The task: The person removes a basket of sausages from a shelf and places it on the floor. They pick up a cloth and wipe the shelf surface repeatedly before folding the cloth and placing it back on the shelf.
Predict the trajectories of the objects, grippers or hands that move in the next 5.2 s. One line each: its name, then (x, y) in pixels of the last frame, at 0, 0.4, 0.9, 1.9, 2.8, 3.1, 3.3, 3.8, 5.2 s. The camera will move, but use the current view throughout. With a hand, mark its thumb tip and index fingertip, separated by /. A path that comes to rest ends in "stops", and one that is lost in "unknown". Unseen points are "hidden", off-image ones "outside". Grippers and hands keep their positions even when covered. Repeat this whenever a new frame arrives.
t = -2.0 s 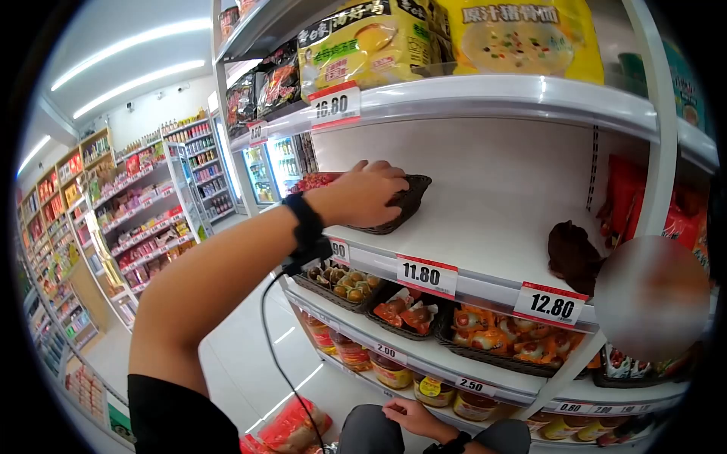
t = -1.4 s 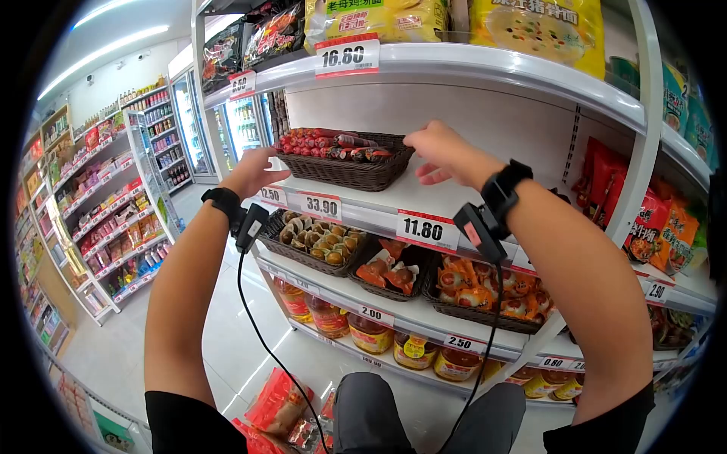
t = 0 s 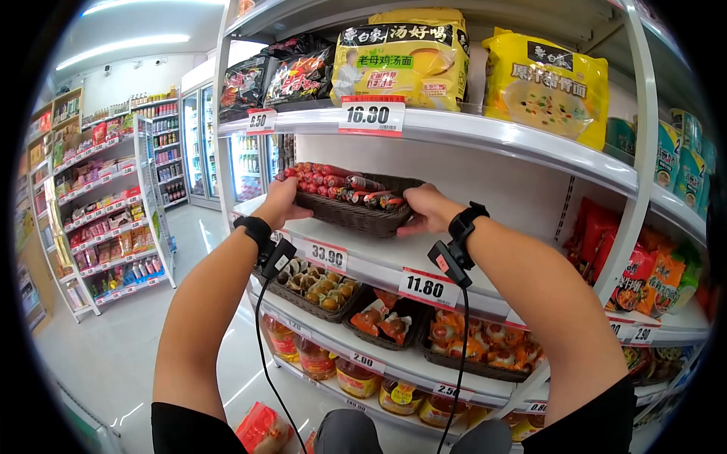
dark wicker basket of sausages: (352, 200) (315, 210) (132, 412) hidden outside outside hidden hidden hidden
left hand: (297, 176)/(298, 181) (244, 185)/(249, 184) (76, 381)/(81, 362) unknown
right hand: (405, 196)/(401, 200) (385, 197)/(372, 199) (203, 383)/(202, 382) outside outside outside outside outside unknown

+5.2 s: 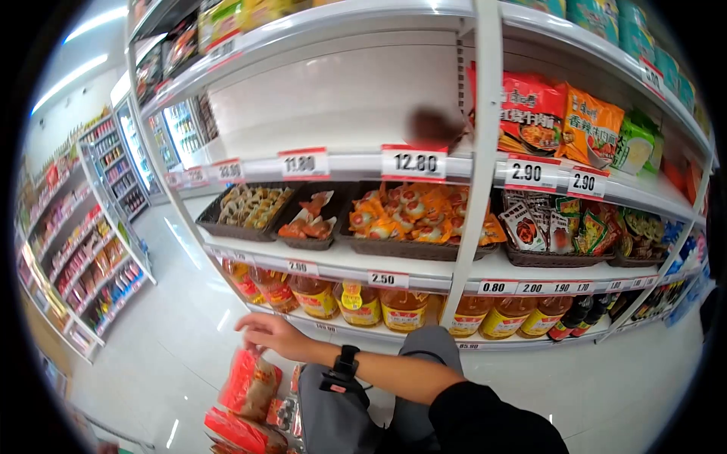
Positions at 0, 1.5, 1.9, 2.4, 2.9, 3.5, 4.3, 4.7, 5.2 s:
brown cloth: (435, 128) (299, 139) (411, 139) (423, 135) (415, 131) (415, 131) (417, 142) (410, 135) (403, 132)

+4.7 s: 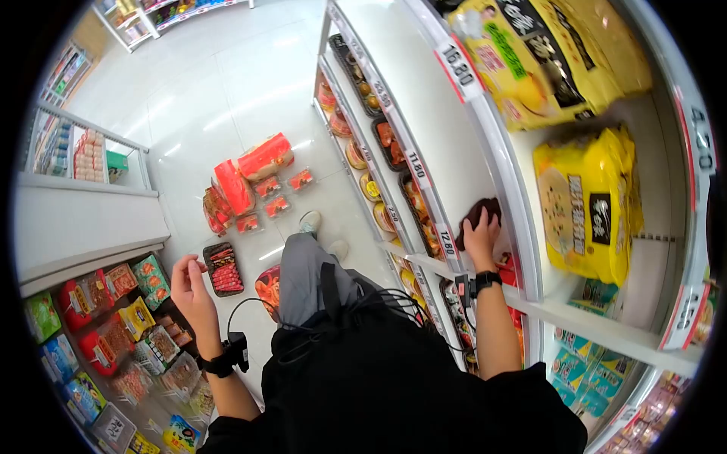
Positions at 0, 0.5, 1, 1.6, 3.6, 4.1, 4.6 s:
brown cloth: (478, 221) (477, 219) (462, 193) (466, 187) hidden hidden (439, 70)
left hand: (191, 259)/(196, 255) (194, 275)/(198, 268) (188, 246)/(193, 240) (189, 200)/(195, 198) unknown
right hand: (465, 218)/(485, 203) (466, 215)/(484, 200) (454, 182)/(472, 174) (462, 172)/(476, 164) unknown

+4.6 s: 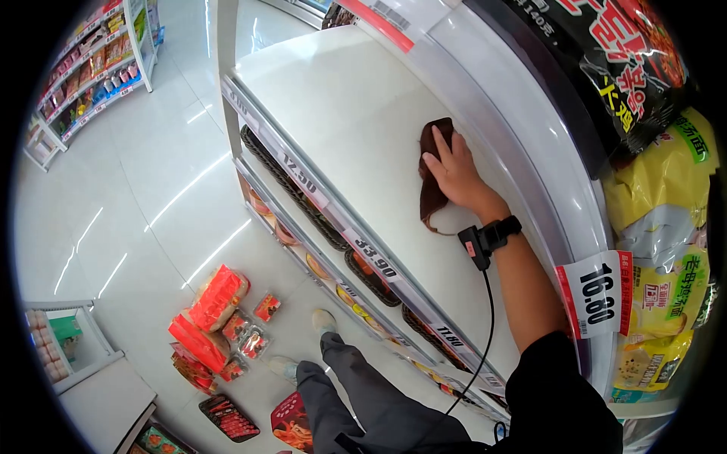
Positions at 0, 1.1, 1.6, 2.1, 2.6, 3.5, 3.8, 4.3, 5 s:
brown cloth: (436, 162) (470, 250) (451, 239) (454, 238) (444, 243) (423, 209) (399, 176) (376, 146) (370, 143)
left hand: outside/(288, 453) outside/(278, 452) (279, 451)/(281, 448) outside/(277, 453) outside/(276, 453) (257, 442)/(261, 437) (241, 433)/(246, 431) (237, 429)/(243, 426) (415, 357)/(434, 333)
right hand: (428, 154)/(438, 127) (451, 290)/(476, 221) (420, 261)/(462, 210) (481, 236)/(488, 227) (436, 262)/(476, 219) (394, 242)/(437, 177) (363, 208)/(413, 145) (339, 178)/(386, 118) (333, 165)/(377, 110)

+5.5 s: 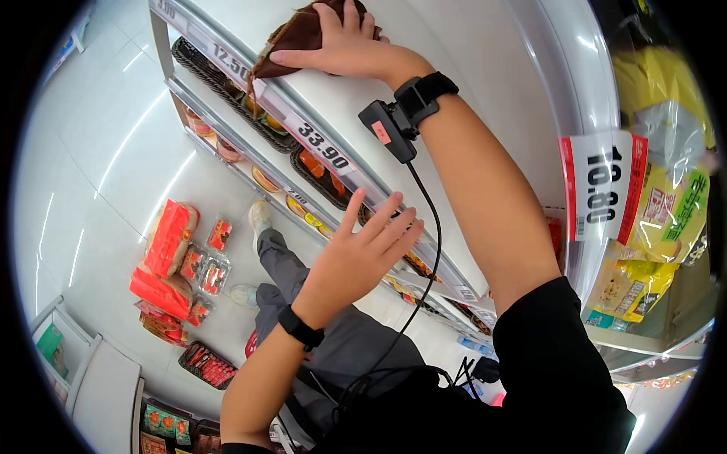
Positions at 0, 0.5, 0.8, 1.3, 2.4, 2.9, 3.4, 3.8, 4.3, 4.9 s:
brown cloth: (318, 36) (337, 60) (321, 41) hidden outside outside outside (274, 2) (373, 43) outside
left hand: (389, 246)/(417, 221) (399, 251)/(423, 228) (431, 244)/(432, 217) (426, 208)/(410, 160) (418, 208)/(404, 153) (420, 210)/(402, 154) (420, 213)/(406, 157) (420, 209)/(407, 158) (417, 207)/(404, 157) (410, 204)/(400, 155)
right hand: (278, 61)/(329, 8) (290, 98)/(338, 32) (266, 67)/(331, 15) unknown

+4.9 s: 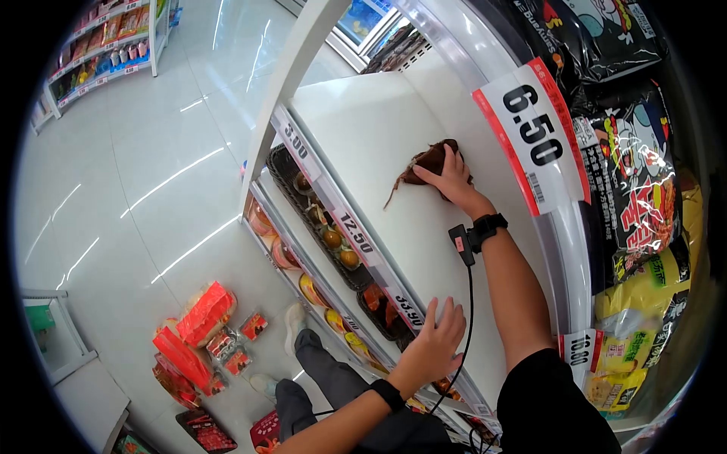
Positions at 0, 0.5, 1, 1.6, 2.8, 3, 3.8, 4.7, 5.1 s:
brown cloth: (437, 165) (418, 133) (400, 104) (384, 84) (329, 83) (330, 91) (383, 160) (336, 83) (332, 79)

